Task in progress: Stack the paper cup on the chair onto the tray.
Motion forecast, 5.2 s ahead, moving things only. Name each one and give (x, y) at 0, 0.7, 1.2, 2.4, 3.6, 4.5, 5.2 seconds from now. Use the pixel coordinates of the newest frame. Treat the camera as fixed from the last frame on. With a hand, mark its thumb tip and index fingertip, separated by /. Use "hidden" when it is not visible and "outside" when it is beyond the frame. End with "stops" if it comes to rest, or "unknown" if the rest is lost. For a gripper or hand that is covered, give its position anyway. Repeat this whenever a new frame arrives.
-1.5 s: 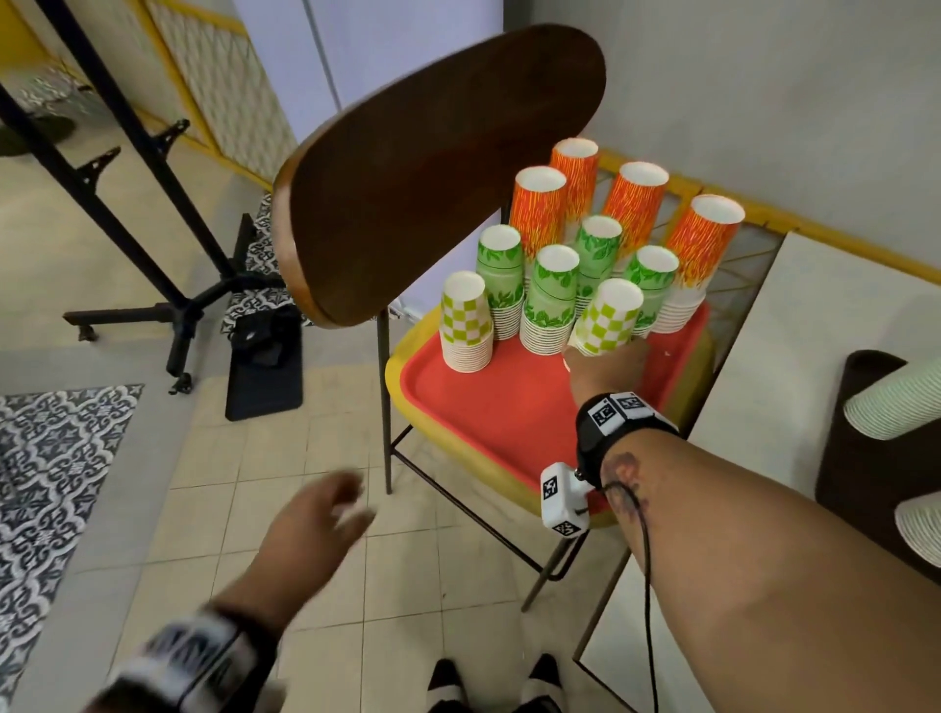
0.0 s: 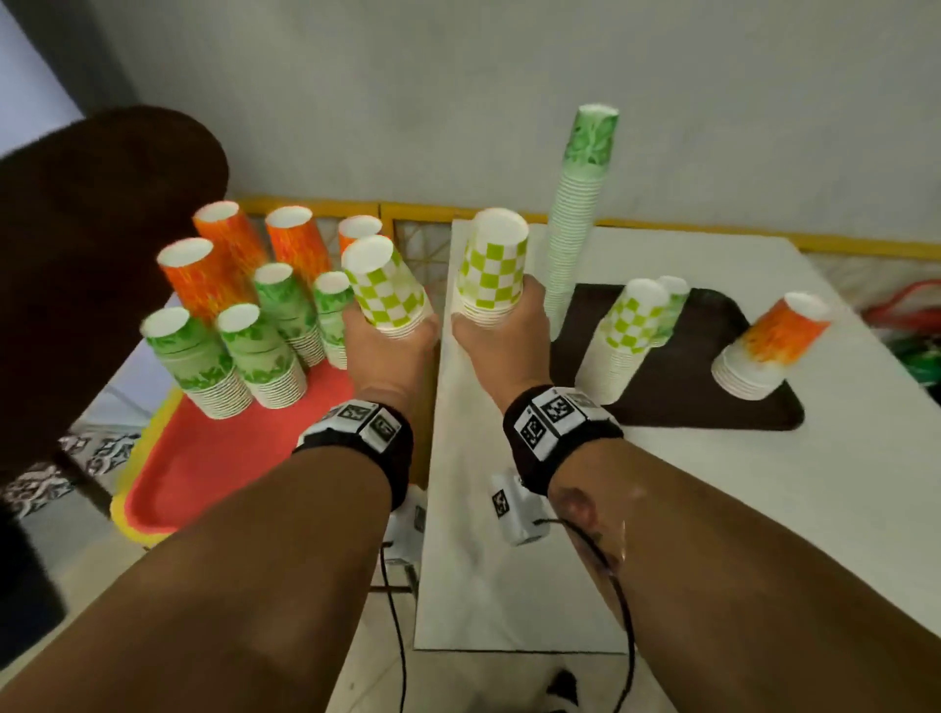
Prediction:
green checkered paper cup stack: (491, 266) (645, 288) hidden hidden hidden hidden hidden
green checkered paper cup stack: (387, 287) (528, 204) hidden (664, 252) stops
green leaf-print paper cup stack: (260, 354) (260, 354) (260, 354) (260, 354) hidden (305, 361) (588, 371)
green leaf-print paper cup stack: (196, 362) (196, 362) (196, 362) (196, 362) (196, 362) (196, 348) (514, 316)
left hand: (431, 318)/(384, 304) (617, 232)/(560, 220) unknown
right hand: (451, 315)/(497, 290) (617, 342)/(650, 314) unknown

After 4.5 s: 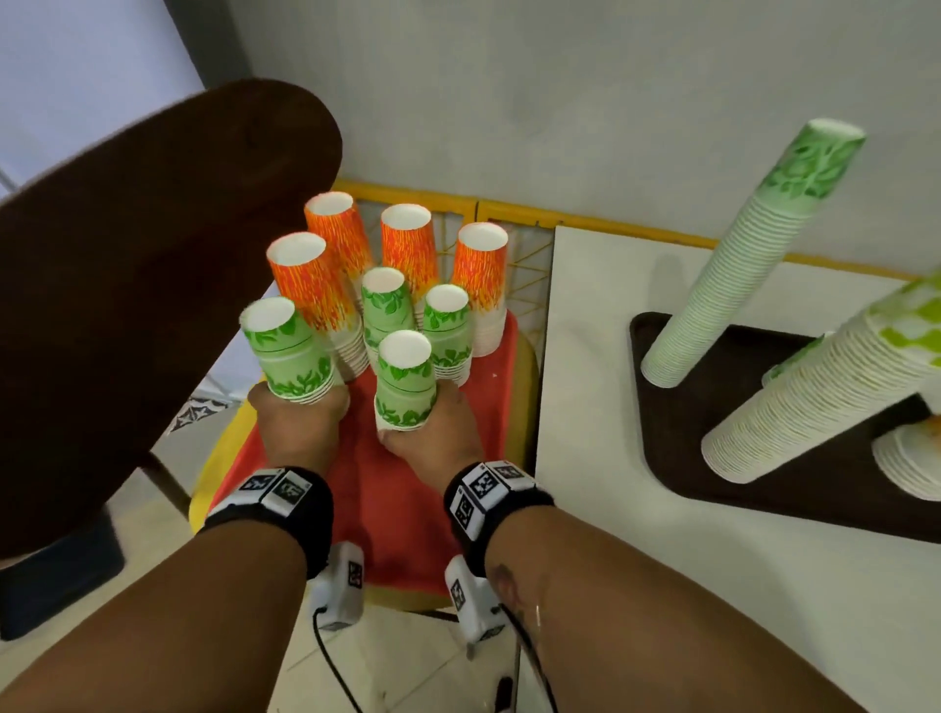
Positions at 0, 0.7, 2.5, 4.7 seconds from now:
green leaf-print paper cup stack: (404, 382) (753, 452) hidden hidden
green leaf-print paper cup stack: (291, 353) (663, 372) outside hidden
left hand: (340, 387)/(282, 384) (708, 434)/(674, 394) outside unknown
right hand: (372, 430)/(419, 396) (719, 513)/(731, 463) (938, 491)/outside unknown

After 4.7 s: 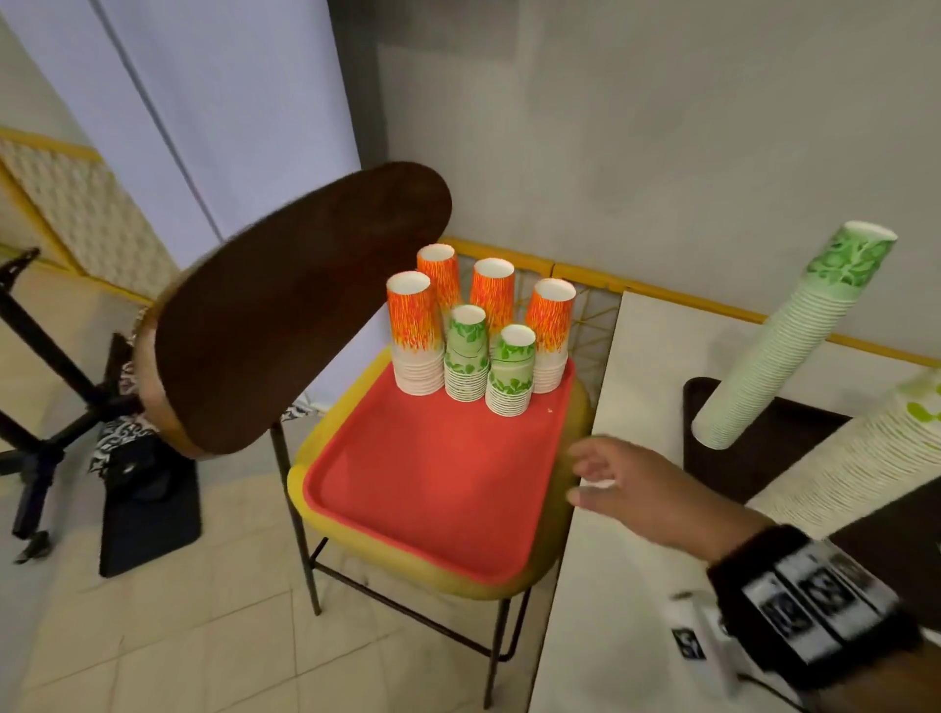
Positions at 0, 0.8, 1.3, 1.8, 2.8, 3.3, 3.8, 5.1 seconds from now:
green leaf-print paper cup stack: (510, 369) hidden hidden (526, 384) (632, 437) (875, 580) outside hidden
green leaf-print paper cup stack: (466, 353) (466, 353) (466, 353) (478, 346) (546, 395) (778, 512) outside hidden

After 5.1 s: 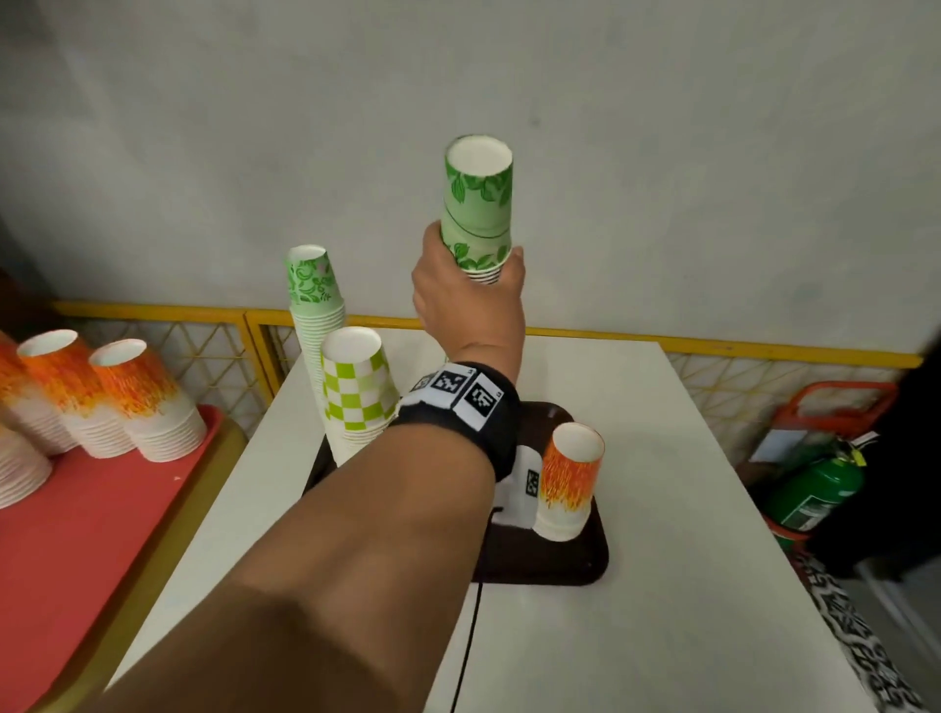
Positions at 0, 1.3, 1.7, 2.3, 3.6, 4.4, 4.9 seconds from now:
orange flame paper cup stack: (147, 398) (147, 398) (147, 398) (147, 398) hidden (66, 440) (176, 479)
orange flame paper cup stack: (15, 463) (15, 463) (15, 463) (15, 463) (15, 463) outside (84, 419)

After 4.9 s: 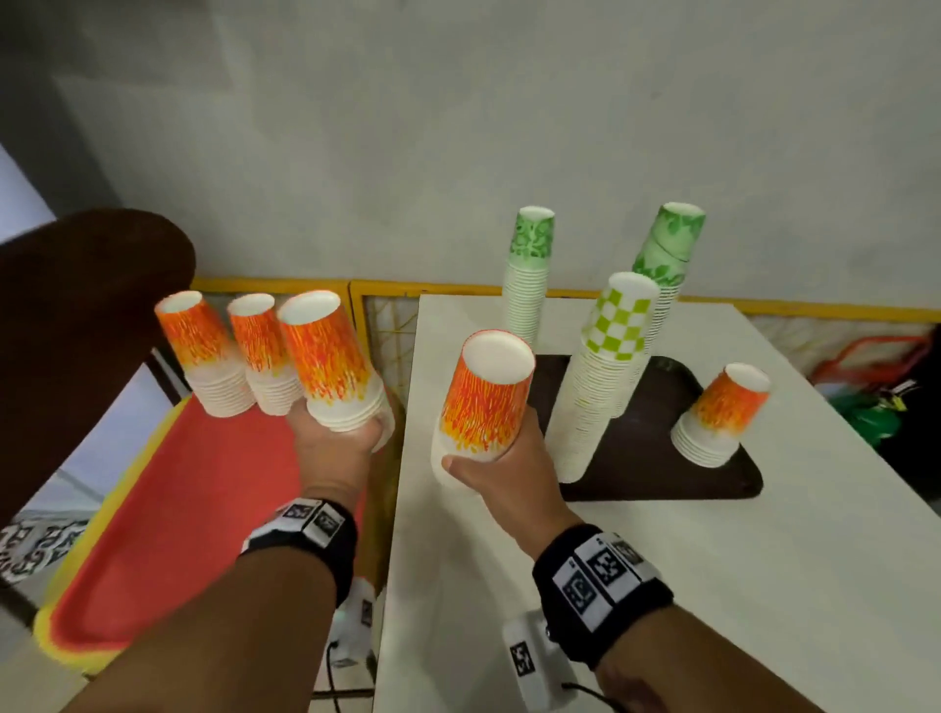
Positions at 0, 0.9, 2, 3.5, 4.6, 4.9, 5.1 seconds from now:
orange flame paper cup stack: (482, 404) (844, 318) hidden hidden hidden hidden hidden
orange flame paper cup stack: (334, 368) (785, 360) hidden hidden hidden hidden hidden
left hand: (380, 418)/(327, 390) (825, 431)/(789, 379) unknown
right hand: (440, 465)/(481, 410) (793, 364)/(846, 329) unknown

